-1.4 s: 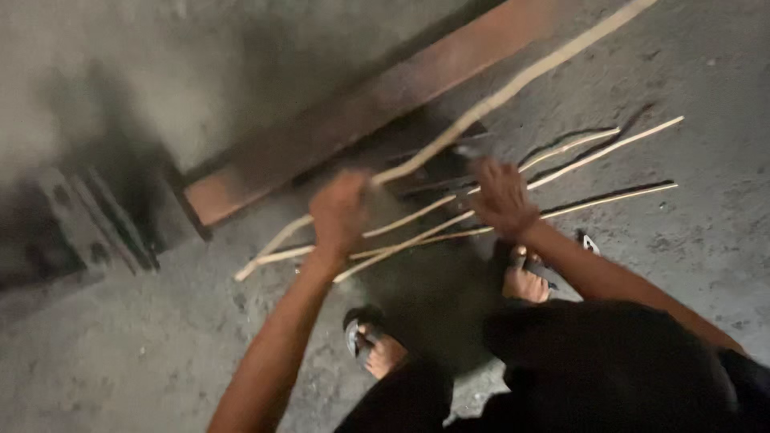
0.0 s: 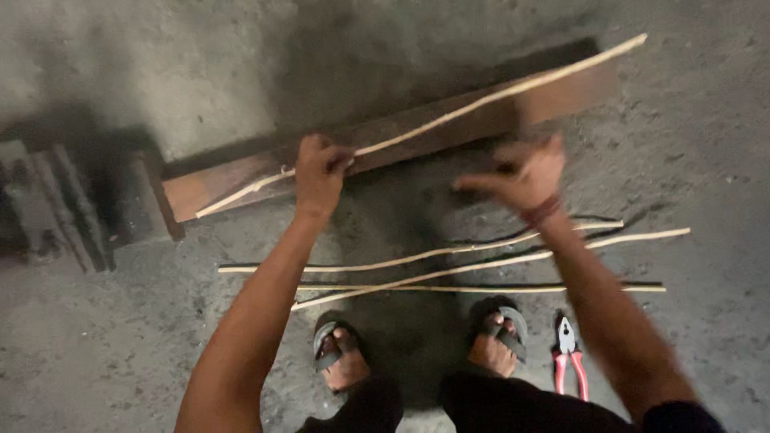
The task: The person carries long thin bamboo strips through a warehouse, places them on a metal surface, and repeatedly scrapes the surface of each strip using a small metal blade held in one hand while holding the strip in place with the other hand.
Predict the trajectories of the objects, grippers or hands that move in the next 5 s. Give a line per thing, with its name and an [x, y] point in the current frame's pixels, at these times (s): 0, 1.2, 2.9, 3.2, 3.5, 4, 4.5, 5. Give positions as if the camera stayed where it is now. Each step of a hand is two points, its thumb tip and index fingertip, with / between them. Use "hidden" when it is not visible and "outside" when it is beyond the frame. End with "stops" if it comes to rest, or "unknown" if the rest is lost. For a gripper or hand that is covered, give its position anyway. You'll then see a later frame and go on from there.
long thin pale strip: [419, 130] [395, 165] [384, 145] [385, 153] [390, 149] [378, 154] [392, 156] [406, 147]
flat grey metal hand tool: [499, 178] [564, 96] [474, 122] [513, 111] [533, 97] [666, 50] [546, 93] [488, 174]
left hand: [347, 160]/[348, 154] [332, 171]/[340, 164] [324, 167]/[331, 163] [329, 175]/[337, 169] [332, 167]/[341, 161] [332, 169]/[336, 162] [329, 172]/[335, 165] [340, 173]/[347, 162]
right hand: [460, 185]/[502, 170] [542, 87]/[592, 72] [452, 128]/[492, 118] [499, 97]/[554, 87] [509, 83]/[547, 67] [641, 37]/[670, 49] [525, 89]/[569, 89] [455, 177]/[488, 179]

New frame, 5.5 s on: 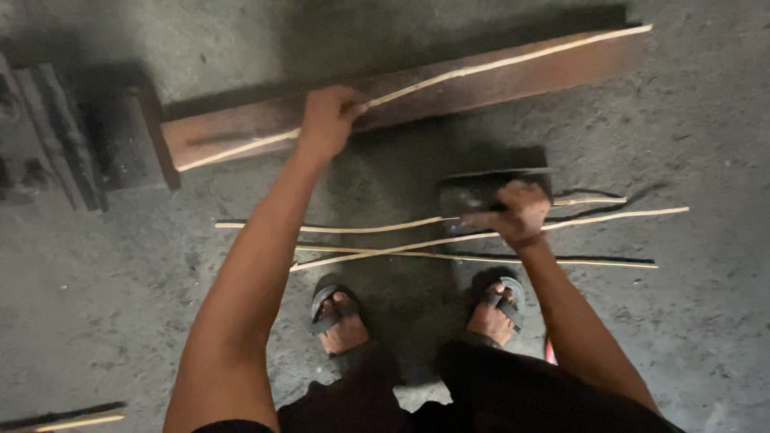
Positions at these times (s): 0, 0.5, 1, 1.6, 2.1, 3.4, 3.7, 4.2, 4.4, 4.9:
long thin pale strip: [409, 89] [393, 101] [375, 111] [396, 104] [400, 96] [401, 94] [415, 95] [415, 100] [417, 94] [376, 10]
flat grey metal hand tool: [496, 198] [511, 134] [583, 57] [604, 56] [537, 63] hidden [597, 34] [522, 159] [536, 185] [548, 177]
left hand: [360, 107]/[361, 97] [356, 121]/[354, 109] [344, 121]/[344, 114] [340, 127]/[343, 119] [352, 120]/[350, 117] [352, 120]/[356, 103] [356, 120]/[356, 107] [367, 119]/[370, 105] [382, 109]/[384, 97] outside
right hand: [466, 214]/[507, 211] [480, 141]/[506, 142] [534, 52]/[569, 38] [578, 52]/[618, 52] [510, 62]/[545, 45] outside [544, 37]/[582, 26] [494, 153]/[528, 158] [504, 169]/[537, 174] [526, 156]/[542, 144]

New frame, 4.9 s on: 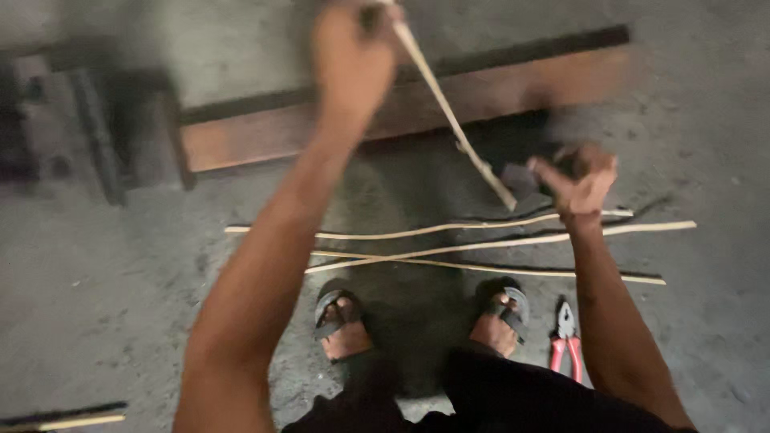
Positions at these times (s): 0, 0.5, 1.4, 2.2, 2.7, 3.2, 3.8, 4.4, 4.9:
long thin pale strip: [395, 22] [349, 36] [447, 113] [436, 114] [441, 113] [433, 113] [447, 105] [443, 109] [451, 106]
flat grey metal hand tool: [559, 186] [555, 189] [555, 189] [599, 127] [704, 63] [654, 62] [678, 47] [601, 69] [578, 90]
long rusty metal beam: [415, 108] [428, 111] [442, 103] stops
left hand: [389, 3]/[392, 0] [348, 28]/[349, 28] [388, 120]/[398, 108] [376, 130]/[392, 118] [378, 125]/[391, 116] [373, 127]/[392, 115] [385, 133]/[388, 125] [391, 133]/[392, 126] [390, 131]/[398, 109]
right hand: [537, 165]/[553, 154] [565, 118]/[584, 67] [533, 114]/[563, 96] [559, 135]/[602, 120] [660, 54]/[718, 16] [652, 49]/[676, 34] [651, 41]/[678, 46] [555, 60]/[599, 42] [538, 79]/[581, 64]

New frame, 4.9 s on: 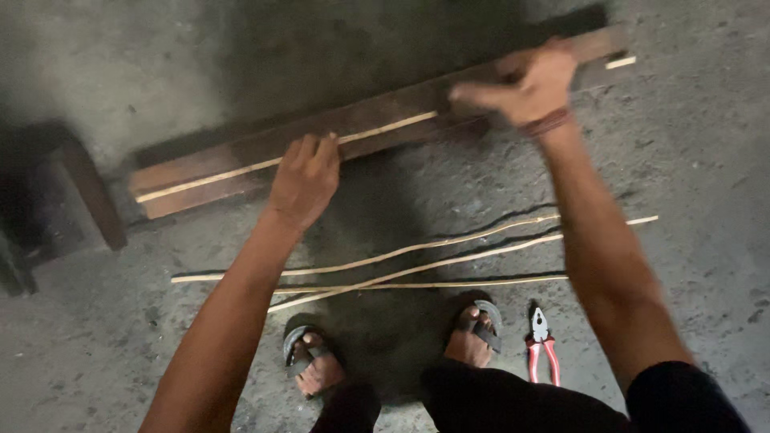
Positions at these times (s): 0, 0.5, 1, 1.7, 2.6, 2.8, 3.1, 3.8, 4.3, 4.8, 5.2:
long thin pale strip: [385, 127] [377, 124] [381, 131] [355, 132] [360, 125] [372, 121] [363, 126] [359, 134] [351, 138] [357, 139] [364, 132]
flat grey metal hand tool: [517, 96] [629, 53] [598, 54] [667, 32] [460, 99] [465, 91] [368, 124] [515, 83] [612, 24] [580, 29] [512, 80]
left hand: [324, 162]/[327, 138] [321, 156]/[326, 140] [314, 165]/[317, 153] [307, 169]/[305, 148] [274, 172]/[279, 144] [233, 176]/[233, 160] [233, 180]/[232, 175] [263, 170]/[267, 161] [262, 173]/[266, 164] [272, 182]/[270, 170] [277, 188]/[271, 167]
right hand: [474, 89]/[517, 68] [590, 63]/[633, 56] [571, 51]/[608, 70] [626, 31]/[647, 17] [431, 110]/[465, 95] [421, 95]/[461, 89] [304, 143]/[360, 143] [458, 75]/[514, 77] [613, 31]/[622, 10] [576, 49]/[595, 18] [471, 79]/[501, 82]

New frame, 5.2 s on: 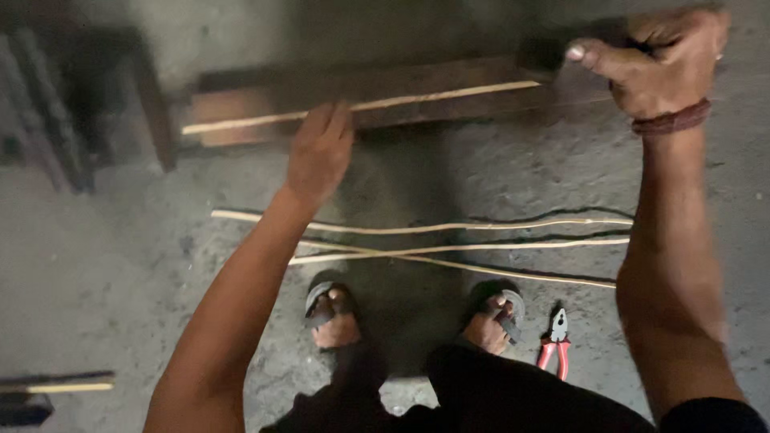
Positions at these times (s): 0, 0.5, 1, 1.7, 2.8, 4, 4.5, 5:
long thin pale strip: [445, 95] [452, 98] [441, 95] [420, 96] [441, 99] [444, 96] [396, 102] [391, 101]
flat grey metal hand tool: [608, 70] [459, 94] [479, 86] [497, 78] [666, 78] [487, 87] [385, 79] [334, 84]
left hand: [343, 136]/[342, 113] [349, 136]/[345, 111] [291, 118]/[291, 109] [287, 139]/[285, 122] [289, 132]/[297, 117] [287, 114]/[288, 108] [233, 144]/[223, 110] [229, 128]/[228, 120]
right hand: [575, 58]/[602, 68] [398, 93]/[452, 100] [449, 87]/[487, 74] [462, 89]/[509, 65] [645, 81]/[688, 77] [464, 90]/[495, 71] [352, 82]/[397, 94] [285, 83]/[338, 92]

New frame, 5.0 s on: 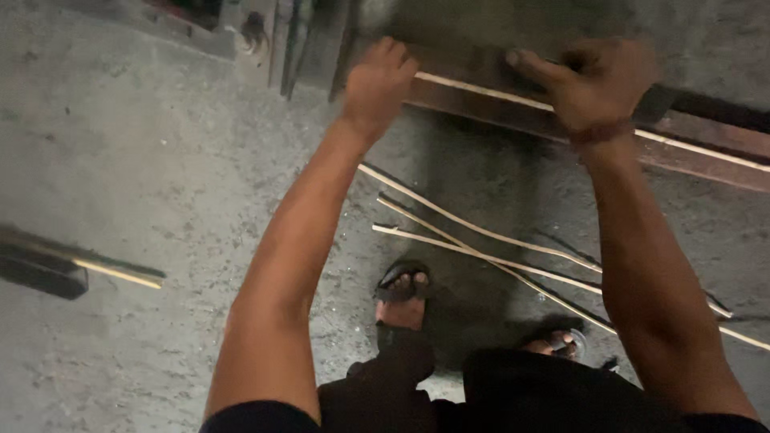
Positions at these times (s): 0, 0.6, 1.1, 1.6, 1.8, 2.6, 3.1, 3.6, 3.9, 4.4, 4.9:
long thin pale strip: [584, 117] [616, 130] [661, 139] [633, 134] [635, 126] [629, 135] [632, 136] [630, 142] [611, 152] [613, 218] [613, 218]
long thin pale strip: [529, 245] [529, 245] [529, 245] [529, 245] [529, 245] [529, 245] [529, 245] [529, 245] [529, 245] [541, 245] [615, 139]
flat grey metal hand tool: [565, 82] [671, 148] [640, 135] outside outside [745, 167] [674, 140] [652, 149] [663, 254] [666, 330] [695, 321]
left hand: [400, 83]/[405, 75] [407, 92]/[416, 84] [474, 95]/[478, 85] [524, 106]/[533, 98] [517, 112]/[536, 96] [519, 114]/[518, 110] [517, 121]/[519, 115] [509, 132]/[514, 122] [512, 135]/[525, 131] [518, 237]/[526, 226] [574, 143]/[583, 132]
right hand: [516, 63]/[558, 91] [648, 133]/[683, 155] [592, 113]/[629, 133] [761, 159]/outside outside [739, 152]/outside [625, 115]/[657, 137] [612, 138]/[646, 163] [666, 255]/[669, 269] [692, 339]/[687, 371] [720, 325]/[711, 358]

